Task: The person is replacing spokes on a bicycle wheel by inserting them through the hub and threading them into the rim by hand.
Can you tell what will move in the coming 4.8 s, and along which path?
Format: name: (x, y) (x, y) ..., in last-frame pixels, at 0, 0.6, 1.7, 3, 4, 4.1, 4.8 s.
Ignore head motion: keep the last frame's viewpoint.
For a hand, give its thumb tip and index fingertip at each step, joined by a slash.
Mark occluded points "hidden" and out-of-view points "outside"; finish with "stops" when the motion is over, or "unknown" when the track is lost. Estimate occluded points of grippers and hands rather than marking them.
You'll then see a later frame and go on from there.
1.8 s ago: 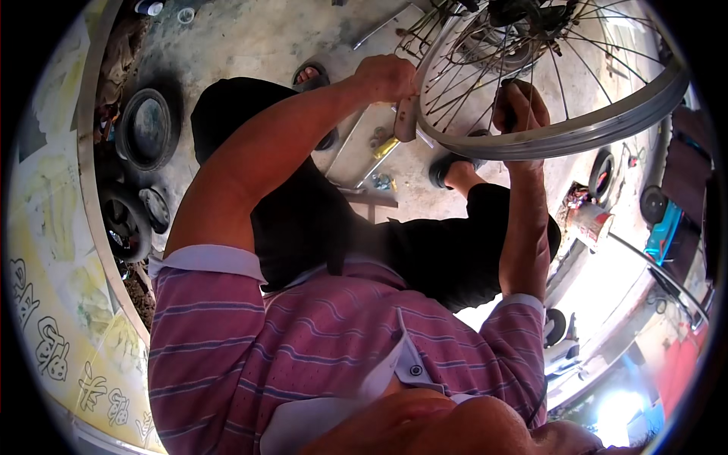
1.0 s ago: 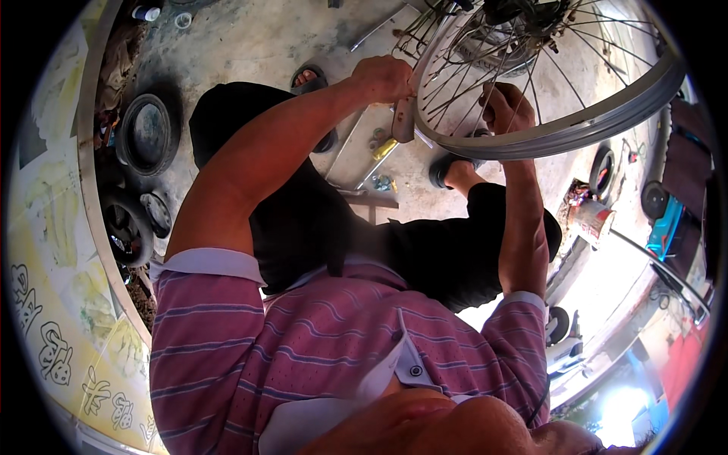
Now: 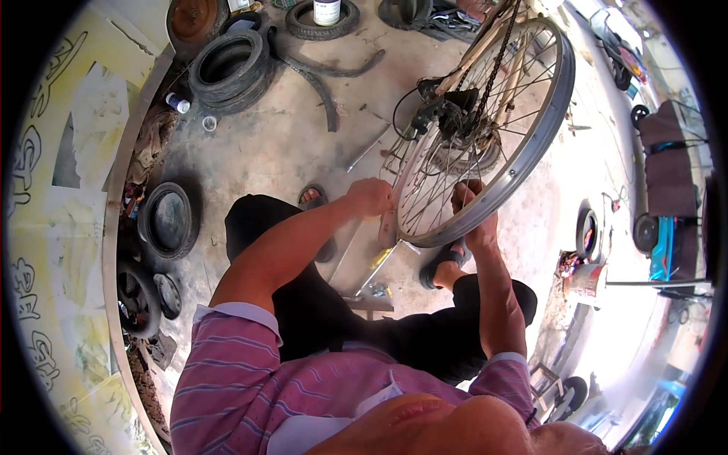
silver spoked bicycle wheel: (483, 134) (481, 132) (477, 129) (481, 143) (486, 154) stops
right hand: (463, 184)/(460, 195) (459, 190)/(464, 201) (450, 190)/(452, 200) (451, 194)/(448, 201) (454, 193)/(448, 202) (452, 193)/(447, 202) (466, 196)/(467, 195)

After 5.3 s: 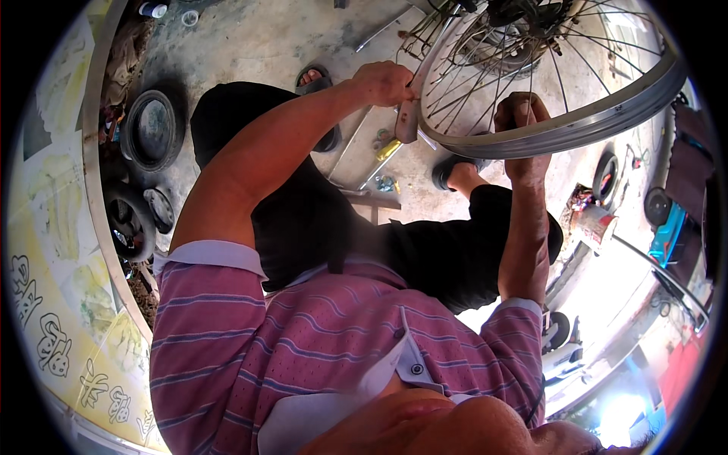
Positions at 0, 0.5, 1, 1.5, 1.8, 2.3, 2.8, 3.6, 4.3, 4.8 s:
silver spoked bicycle wheel: (544, 59) (544, 60) (544, 61) (545, 62) (544, 61) (546, 60) (545, 63) (539, 76) (532, 90) (544, 73)
right hand: (525, 99)/(507, 105) (483, 104)/(487, 108) (474, 110)/(481, 108) (483, 103)/(483, 108) (473, 107)/(477, 109) (508, 99)/(494, 111) (480, 102)/(476, 106) (498, 94)/(488, 100) (468, 103)/(476, 99) (511, 90)/(502, 96)

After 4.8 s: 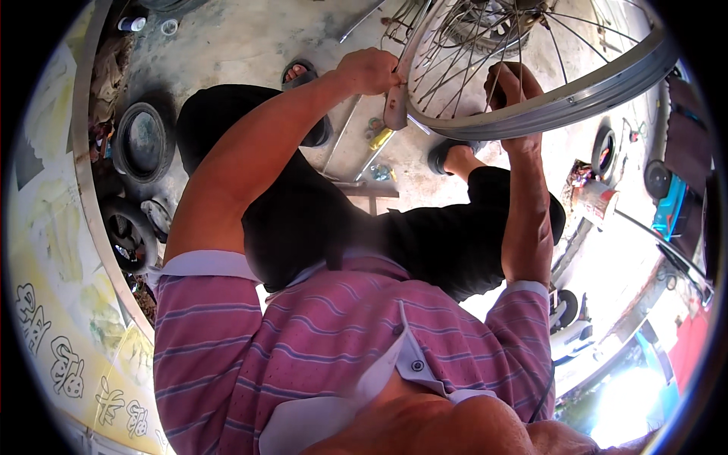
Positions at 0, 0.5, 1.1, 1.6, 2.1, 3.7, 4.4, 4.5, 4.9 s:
right hand: (500, 67)/(490, 74) (502, 65)/(488, 78) (501, 65)/(493, 77) (468, 76)/(467, 83) (491, 67)/(488, 79) (465, 78)/(470, 88) (486, 70)/(479, 81) (481, 72)/(476, 82) (462, 80)/(470, 90)

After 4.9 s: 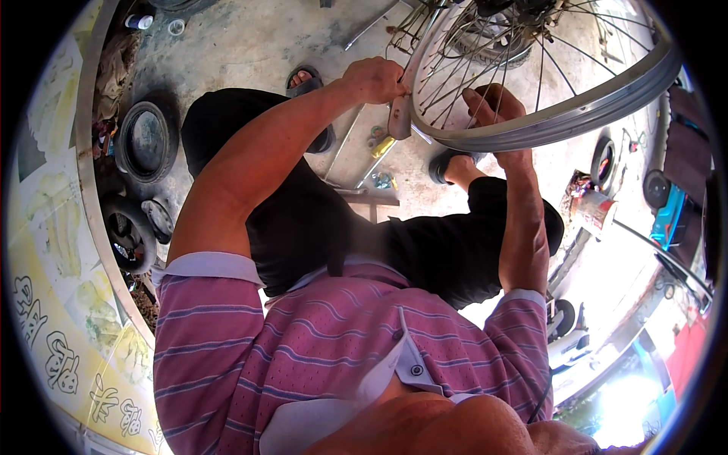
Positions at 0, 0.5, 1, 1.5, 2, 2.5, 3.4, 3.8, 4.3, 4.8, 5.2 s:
silver spoked bicycle wheel: (538, 55) (543, 32) (533, 21) (531, 18) (534, 18) (531, 19) (518, 7) (509, 4) outside outside outside
left hand: (410, 90)/(390, 85) (411, 93)/(392, 87) (401, 91)/(391, 87) (409, 91)/(387, 85) (404, 88)/(390, 86) (405, 88)/(389, 86) (402, 91)/(383, 84) (399, 89)/(383, 85) (395, 91)/(378, 87) (387, 85)/(379, 86) (391, 92)/(389, 86)
right hand: (468, 93)/(474, 103) (485, 90)/(483, 94) (482, 104)/(481, 102) (479, 85)/(473, 95) (472, 89)/(467, 92) (461, 89)/(465, 97) (456, 94)/(460, 86) (456, 95)/(459, 92) stops

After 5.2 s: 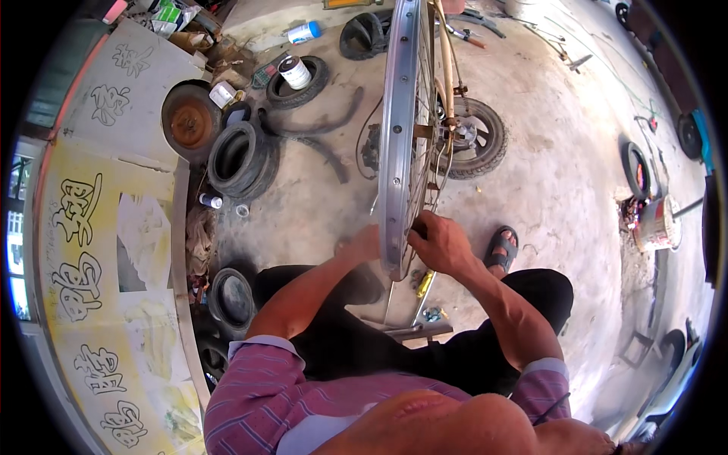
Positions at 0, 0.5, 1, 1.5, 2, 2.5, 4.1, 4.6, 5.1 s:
silver spoked bicycle wheel: (406, 127) (403, 125) (404, 125) (406, 125) (409, 125) (419, 124) (420, 139) (424, 172) (424, 140)

